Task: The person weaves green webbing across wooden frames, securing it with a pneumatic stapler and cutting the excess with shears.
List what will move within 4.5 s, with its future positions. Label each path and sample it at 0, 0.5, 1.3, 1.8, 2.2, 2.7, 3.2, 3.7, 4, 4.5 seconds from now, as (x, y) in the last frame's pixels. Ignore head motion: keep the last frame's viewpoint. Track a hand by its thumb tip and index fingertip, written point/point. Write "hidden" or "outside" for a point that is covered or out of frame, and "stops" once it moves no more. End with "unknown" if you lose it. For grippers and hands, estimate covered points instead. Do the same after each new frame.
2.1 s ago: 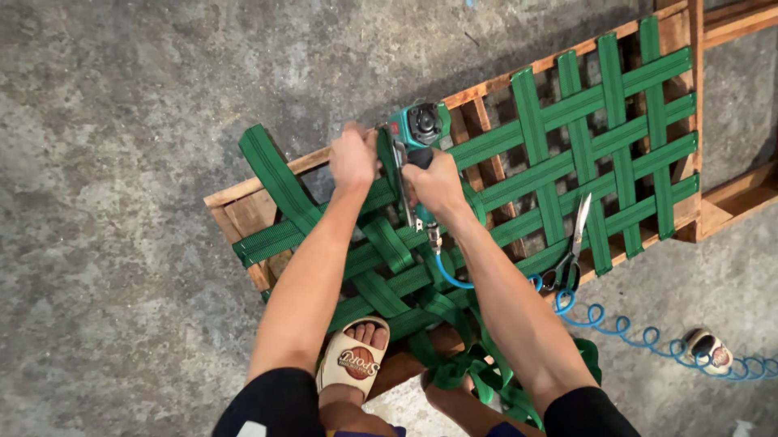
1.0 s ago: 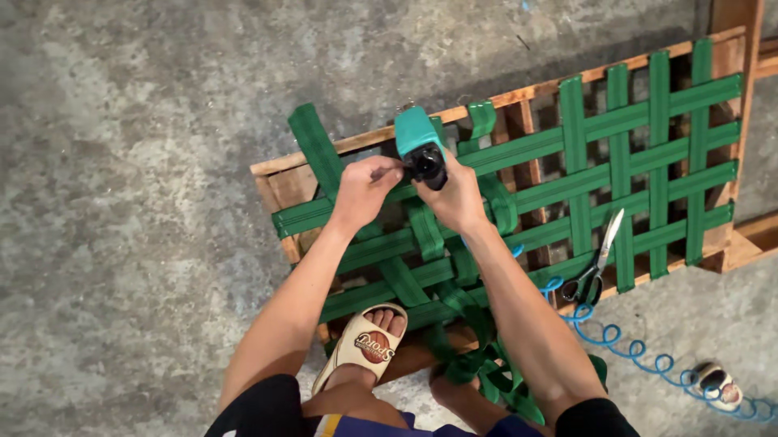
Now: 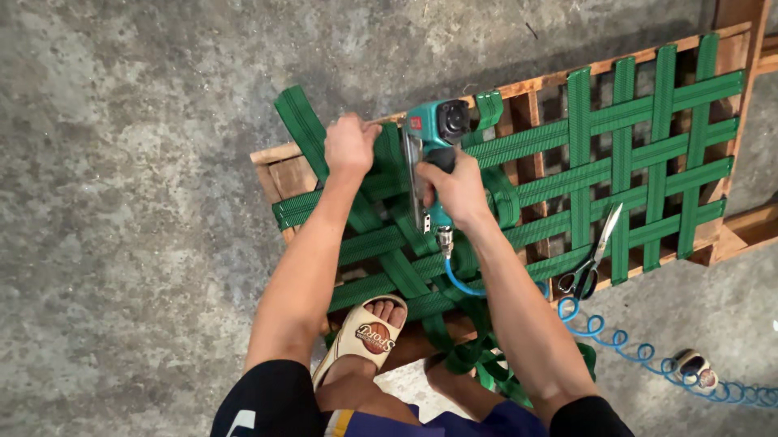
teal pneumatic stapler: (434, 146) (422, 152) (349, 144) (356, 150) (390, 153) (369, 177) (423, 218) (643, 226) (607, 222) (607, 222)
green webbing strap: (502, 198) (502, 198) (502, 198) (502, 198) (502, 198) (502, 198) (502, 198) (502, 198) (502, 198) (439, 206)
green webbing strap: (411, 225) (513, 246) stops
green webbing strap: (310, 140) (355, 196) (332, 218) (343, 223) (338, 202) (337, 192) (337, 192) (337, 192) (337, 192) (333, 184)
left hand: (378, 128)/(364, 133) (326, 99)/(299, 90) (323, 184)/(322, 173) (334, 195)/(331, 187) (313, 148)/(312, 152) (276, 161)/(263, 161) (310, 188)/(274, 161) (350, 178)/(320, 147) (371, 206)/(340, 171) (366, 409)/(364, 391)
right hand: (419, 165)/(423, 170) (413, 172)/(414, 181) (333, 187)/(334, 161) (339, 187)/(344, 170) (365, 174)/(375, 174) (356, 200)/(356, 200) (438, 251)/(441, 209) (634, 255)/(659, 226) (560, 273)/(581, 262) (425, 416)/(420, 404)

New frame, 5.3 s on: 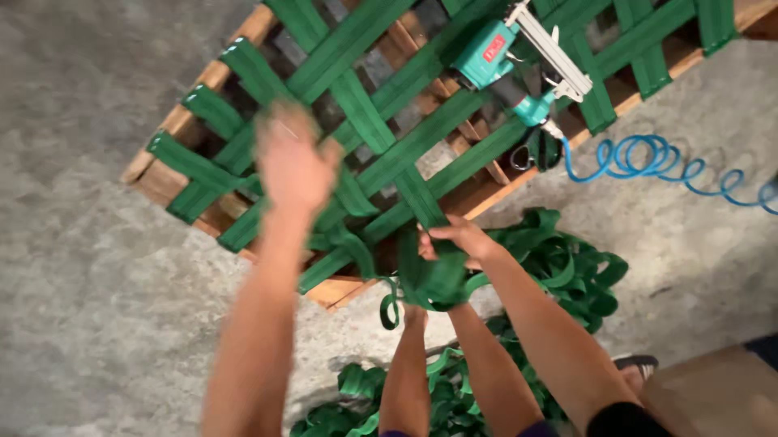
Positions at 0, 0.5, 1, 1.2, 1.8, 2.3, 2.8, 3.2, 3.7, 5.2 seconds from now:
teal pneumatic stapler: (513, 68) (513, 68) (513, 68) (513, 68) (542, 107) (518, 225) (509, 229) (465, 96) (465, 96) (496, 123)
green webbing strap: (365, 121) (370, 107) (362, 115) (358, 125) (378, 102) stops
left hand: (341, 155)/(306, 127) (299, 90)/(232, 15) (289, 109)/(232, 40) (288, 127)/(228, 52) unknown
right hand: (427, 233)/(420, 228) (493, 257)/(501, 265) (510, 252)/(519, 262) (522, 204)/(529, 203) (535, 147)/(544, 135) (517, 253)/(524, 253) (510, 248)/(511, 216) (462, 148)/(460, 122) (393, 263)/(397, 253) (492, 166)/(494, 141)

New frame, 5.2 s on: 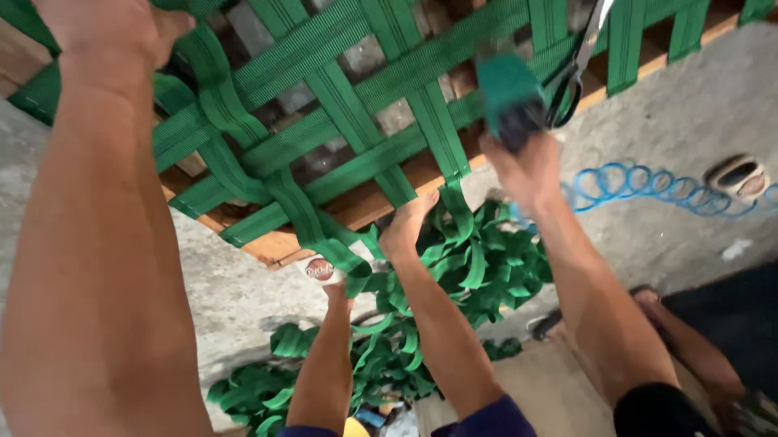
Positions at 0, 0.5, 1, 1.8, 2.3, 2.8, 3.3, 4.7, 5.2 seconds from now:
teal pneumatic stapler: (512, 100) (448, 225) (435, 230) (462, 53) (484, 59) (484, 59) (484, 59) (414, 246) (454, 150)
green webbing strap: (231, 109) (231, 109) (231, 109) (231, 109) (276, 121) (321, 89) (316, 120) (344, 148) (344, 148)
right hand: (488, 146)/(498, 118) (447, 254)/(456, 242) (441, 254)/(445, 228) (439, 114)/(452, 68) (303, 267)/(308, 254) (429, 261)/(434, 265) (447, 238)/(448, 235) (414, 274)/(419, 250) (443, 186)/(474, 140)

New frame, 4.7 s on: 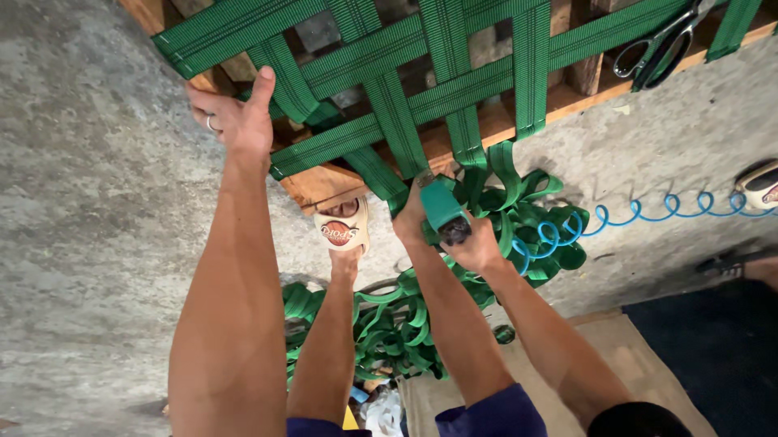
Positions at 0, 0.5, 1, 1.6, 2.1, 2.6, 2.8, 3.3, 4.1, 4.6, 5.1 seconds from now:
teal pneumatic stapler: (445, 211) (504, 108) (543, 23) (543, 23) (543, 23) (517, 18) (507, 82) (395, 233) (434, 260) (622, 341) (645, 228)
green webbing strap: (292, 85) (292, 85) (292, 85) (331, 75) (312, 98) (301, 102) stops
left hand: (270, 72)/(185, 86) (277, 72)/(193, 78) (286, 70)/(199, 82) (279, 42)/(193, 61) (279, 60)/(178, 73) (277, 78)/(175, 90) (278, 74)/(173, 87) (276, 69)/(169, 80) (239, 129)/(187, 113) (253, 308)/(229, 290) (335, 256)/(322, 239)
right hand: (441, 240)/(447, 216) (484, 147)/(524, 98) (356, 165)/(384, 145) (399, 235)/(397, 223) (400, 225)/(407, 224) (479, 67)/(527, 15) (493, 108)/(517, 78) (394, 256)/(400, 231) (434, 285)/(445, 240) (603, 350)/(622, 329) (639, 235)/(661, 200)

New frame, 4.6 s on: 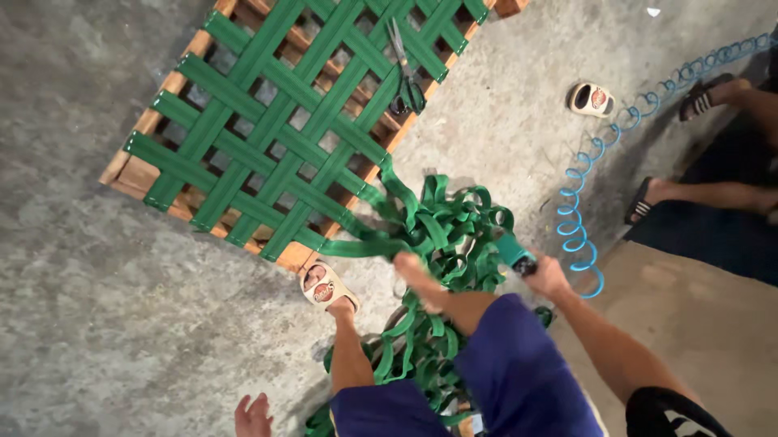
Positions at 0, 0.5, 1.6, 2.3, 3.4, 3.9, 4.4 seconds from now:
teal pneumatic stapler: (514, 254) (481, 183) (428, 144) stops
black-handled shears: (404, 73) (404, 73) (404, 73) (384, 149) (361, 163) (363, 167) (354, 169)
green webbing strap: (298, 91) (298, 91) (311, 182) (308, 189) (285, 217) stops
green webbing strap: (292, 143) (292, 143) (292, 143) (292, 143) (301, 228) (304, 222) (304, 222)
green webbing strap: (249, 158) (249, 158) (249, 158) (249, 158) (249, 158) (249, 158) (276, 253)
bunch of loose green webbing: (450, 237) (450, 237) (450, 237) (450, 237) (450, 237) (469, 200) (452, 203)
left hand: (261, 382)/(242, 384) (305, 316)/(294, 312) (373, 200)/(358, 204) (367, 190)/(373, 193) (356, 216)/(350, 223) (354, 217)/(349, 216) (346, 237)/(343, 238)
right hand: (518, 270)/(519, 249) (489, 189)/(481, 163) (387, 123)/(389, 118) (396, 161)/(398, 137) (374, 173)/(374, 156) (375, 172)/(374, 152) (369, 182)/(366, 164)

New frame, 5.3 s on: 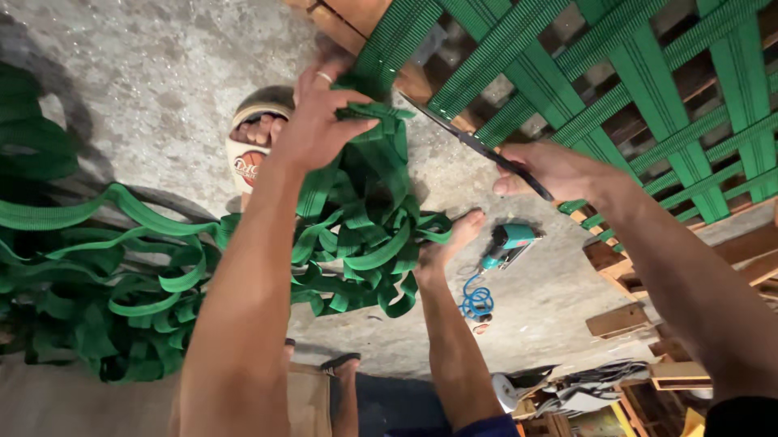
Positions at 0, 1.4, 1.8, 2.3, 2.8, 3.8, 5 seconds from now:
black-handled shears: (480, 148) (475, 278) (527, 269) (548, 294) stops
wooden frame with woven green webbing: (596, 85) (596, 85) (596, 85) (596, 85) (511, 72) outside hidden
green webbing strap: (395, 42) (306, 19) (306, 19) (306, 19) hidden hidden hidden
bunch of loose green webbing: (365, 218) (360, 281) (388, 273) (378, 280) stops
left hand: (365, 126)/(364, 106) (394, 250)/(383, 236) (402, 230)/(391, 214) (431, 132)/(392, 92) (234, 73)/(159, 12) (281, 38)/outside (456, 298)/(457, 249)
right hand: (493, 190)/(509, 178) (473, 287)/(469, 283) (522, 273)/(522, 272) (479, 228)/(474, 229) (440, 223)/(431, 223) (725, 15)/(714, 21) (462, 364)/(457, 351)

